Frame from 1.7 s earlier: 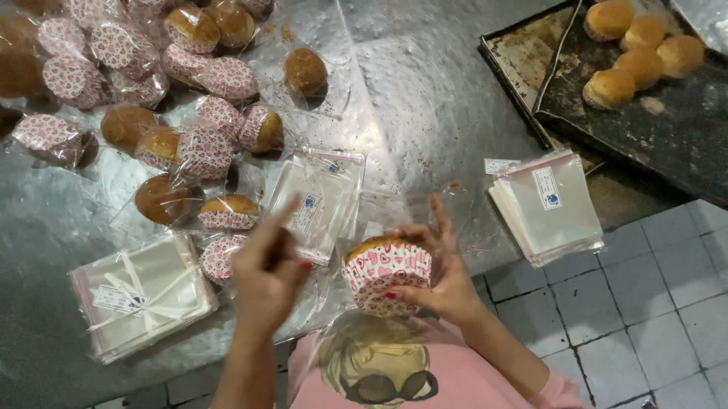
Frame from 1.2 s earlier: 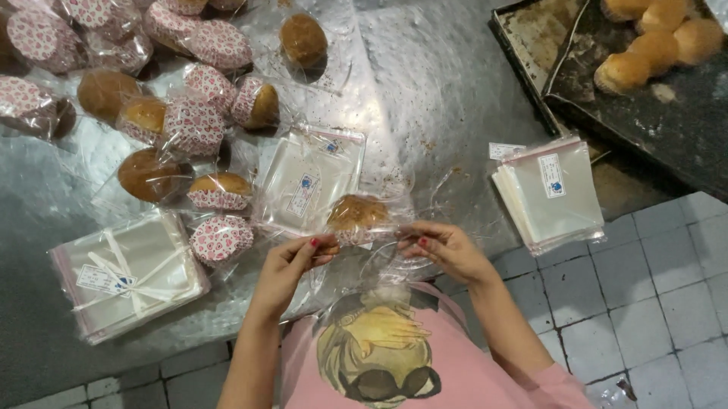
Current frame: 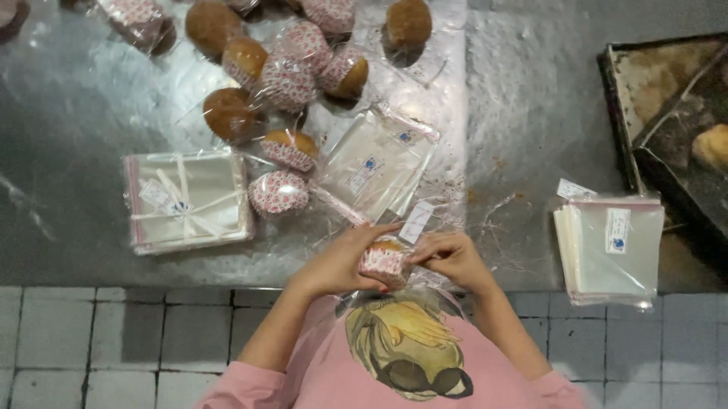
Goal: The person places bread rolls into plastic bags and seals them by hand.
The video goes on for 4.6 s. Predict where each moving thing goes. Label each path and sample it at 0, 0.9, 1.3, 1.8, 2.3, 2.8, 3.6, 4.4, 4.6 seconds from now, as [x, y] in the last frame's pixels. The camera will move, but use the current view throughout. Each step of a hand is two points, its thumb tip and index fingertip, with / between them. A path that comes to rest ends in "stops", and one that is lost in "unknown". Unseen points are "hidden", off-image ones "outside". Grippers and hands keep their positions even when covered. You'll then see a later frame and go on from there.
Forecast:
bagged bread roll in heart-patterned paper cup: [386, 261] outside outside hidden hidden hidden hidden hidden hidden
bagged bread roll in heart-patterned paper cup: [289, 149] [299, 164] [380, 269] [416, 340] [402, 323] [403, 346] [415, 281] [401, 214] [407, 169]
left hand: [387, 295]/[400, 226] [262, 257]/[243, 222] [357, 294]/[318, 192] [452, 305]/[464, 258] [224, 166]/[226, 158] [438, 290]/[437, 258] [334, 245]/[334, 203] [358, 193]/[363, 190] [355, 206]/[362, 206]
right hand: [411, 265]/[411, 262] [300, 177]/[313, 129] [392, 293]/[414, 200] [432, 349]/[464, 252] [407, 341]/[444, 235] [415, 359]/[433, 245] [442, 284]/[493, 209] [462, 209]/[454, 199] [459, 231]/[452, 211]

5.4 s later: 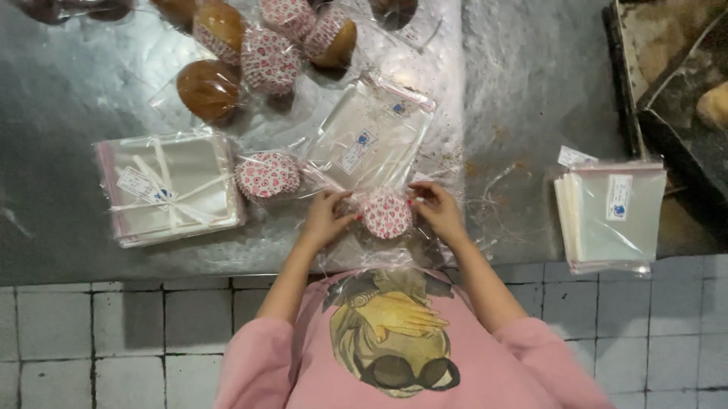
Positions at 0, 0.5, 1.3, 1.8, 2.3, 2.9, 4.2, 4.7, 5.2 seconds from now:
bagged bread roll in heart-patterned paper cup: [386, 212] [185, 112] [88, 21] stops
bagged bread roll in heart-patterned paper cup: [268, 175] [268, 175] [349, 206] [471, 256] [576, 316] [588, 351] [531, 266] [515, 220] [485, 153]
left hand: [356, 216]/[352, 191] [123, 144]/[96, 116] [326, 233]/[303, 184] [444, 234]/[454, 225] [600, 263]/[615, 253] [606, 287]/[611, 274] [273, 196]/[279, 196] [470, 220]/[490, 208] [444, 160]/[449, 166]
right hand: [409, 203]/[411, 183] [295, 142]/[290, 129] [372, 256]/[385, 180] [466, 289]/[486, 209] [542, 342]/[562, 262] [558, 375]/[596, 275] [526, 300]/[574, 216] [563, 227]/[549, 216] [534, 184]/[520, 165]

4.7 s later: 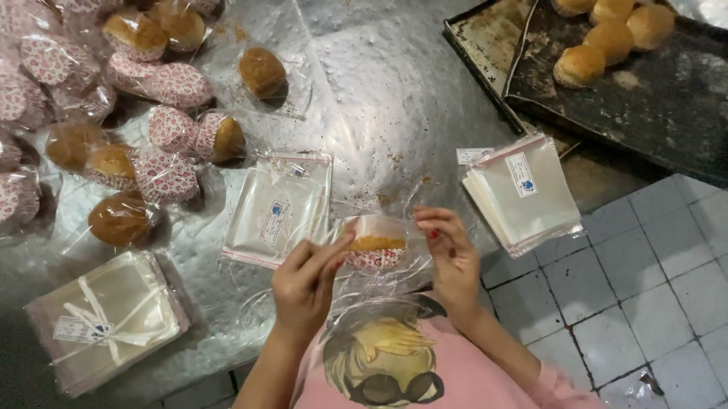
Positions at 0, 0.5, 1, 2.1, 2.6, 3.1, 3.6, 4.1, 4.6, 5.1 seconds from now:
bagged bread roll in heart-patterned paper cup: [374, 242] [350, 190] [364, 258] [171, 191] outside hidden hidden hidden hidden hidden
bagged bread roll in heart-patterned paper cup: [166, 175] [166, 175] [166, 175] hidden [169, 174] outside hidden hidden hidden hidden
bagged bread roll in heart-patterned paper cup: [220, 137] [220, 137] [220, 137] [220, 137] [220, 137] [220, 137] [274, 175] [321, 236] [339, 239] [310, 236]
left hand: [339, 256]/[351, 239] [316, 209]/[329, 211] [343, 261]/[333, 247] [141, 204]/[141, 198] [203, 188]/[149, 163] [130, 102]/[50, 103] [291, 191]/[293, 184] [329, 261]/[295, 205] [335, 249]/[311, 214] [286, 245]/[300, 239]
right hand: [431, 230]/[417, 225] [402, 200]/[391, 187] [395, 246]/[387, 227] [348, 228]/[342, 225] [359, 227]/[351, 227] [325, 218]/[319, 214] [299, 139]/[301, 157] [339, 231]/[320, 180] [374, 211]/[367, 210] [370, 207]/[349, 202]

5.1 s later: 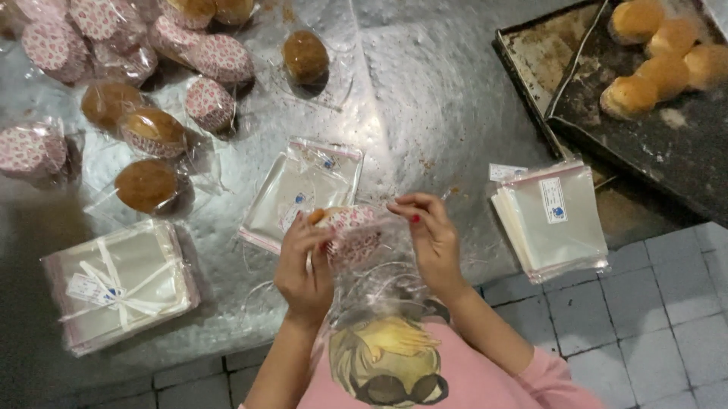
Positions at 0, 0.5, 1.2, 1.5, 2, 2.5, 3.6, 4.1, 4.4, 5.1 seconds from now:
bagged bread roll in heart-patterned paper cup: [347, 234] [366, 283] [384, 335] [387, 337] [386, 340] [389, 316] [369, 251] [362, 243] [360, 202] [367, 263]
left hand: [325, 240]/[337, 236] [301, 242]/[294, 226] [380, 252]/[376, 240] [278, 222]/[271, 215] [386, 263]/[379, 250] [234, 241]/[222, 216] [353, 248]/[354, 242] [312, 237]/[312, 230] [315, 232]/[317, 224] [363, 301]/[331, 222]
right hand: [413, 214]/[390, 205] [378, 293]/[381, 224] [400, 355]/[382, 243] [397, 342]/[393, 241] [395, 360]/[388, 257] [402, 308]/[429, 233] [415, 228]/[404, 220] [408, 240]/[397, 233] [403, 232]/[392, 228] [483, 270]/[480, 244]

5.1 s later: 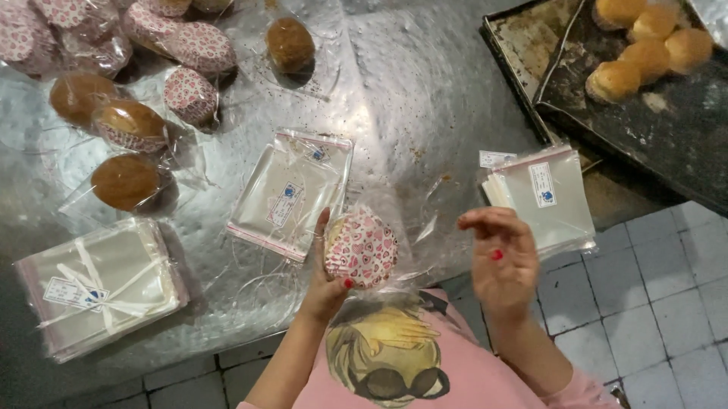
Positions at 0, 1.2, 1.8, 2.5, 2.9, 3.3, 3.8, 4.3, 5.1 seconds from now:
bagged bread roll in heart-patterned paper cup: [361, 249] [341, 237] [368, 258] [370, 180] [367, 236] [364, 233] [158, 161] outside outside
bagged bread roll in heart-patterned paper cup: [290, 45] [290, 45] [290, 45] [290, 45] [290, 45] [290, 45] [290, 45] [290, 115] [380, 311]
left hand: [358, 287]/[322, 210] [328, 252]/[300, 205] [365, 259]/[356, 224] [310, 214]/[330, 221] [339, 242]/[327, 220] [339, 247]/[336, 212] [141, 156]/[147, 176] [317, 176]/[255, 114] [375, 245]/[383, 227]
right hand: [478, 250]/[474, 224] [414, 265]/[474, 174] [383, 282]/[402, 198] [442, 200]/[413, 198] [398, 234]/[393, 210] [382, 226]/[381, 214] [314, 90]/[344, 77] [297, 100]/[295, 103] [395, 303]/[389, 229]

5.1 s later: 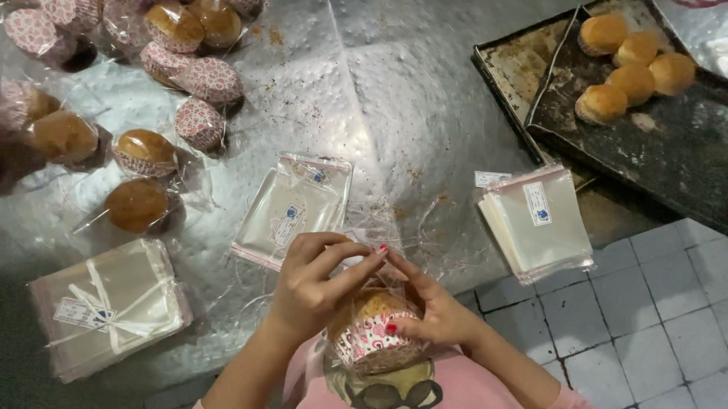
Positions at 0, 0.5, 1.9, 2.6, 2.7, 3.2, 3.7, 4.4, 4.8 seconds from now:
bagged bread roll in heart-patterned paper cup: [378, 331] [381, 321] [349, 257] [348, 205] [352, 205] [369, 281] [369, 283] [366, 301] [89, 188]
left hand: [373, 267]/[380, 250] [206, 222]/[211, 224] [339, 262]/[346, 248] [298, 230]/[320, 229] [304, 244]/[326, 247] [341, 290]/[339, 270] [338, 298]/[335, 268] [360, 339]/[359, 266] [96, 235]/[128, 213]
right hand: [393, 323]/[387, 251] [384, 341]/[409, 235] [387, 265]/[402, 229] [413, 219]/[395, 209] [420, 237]/[402, 226] [405, 282]/[398, 258] [408, 290]/[399, 247] [385, 295]/[379, 268] [425, 262]/[421, 249]

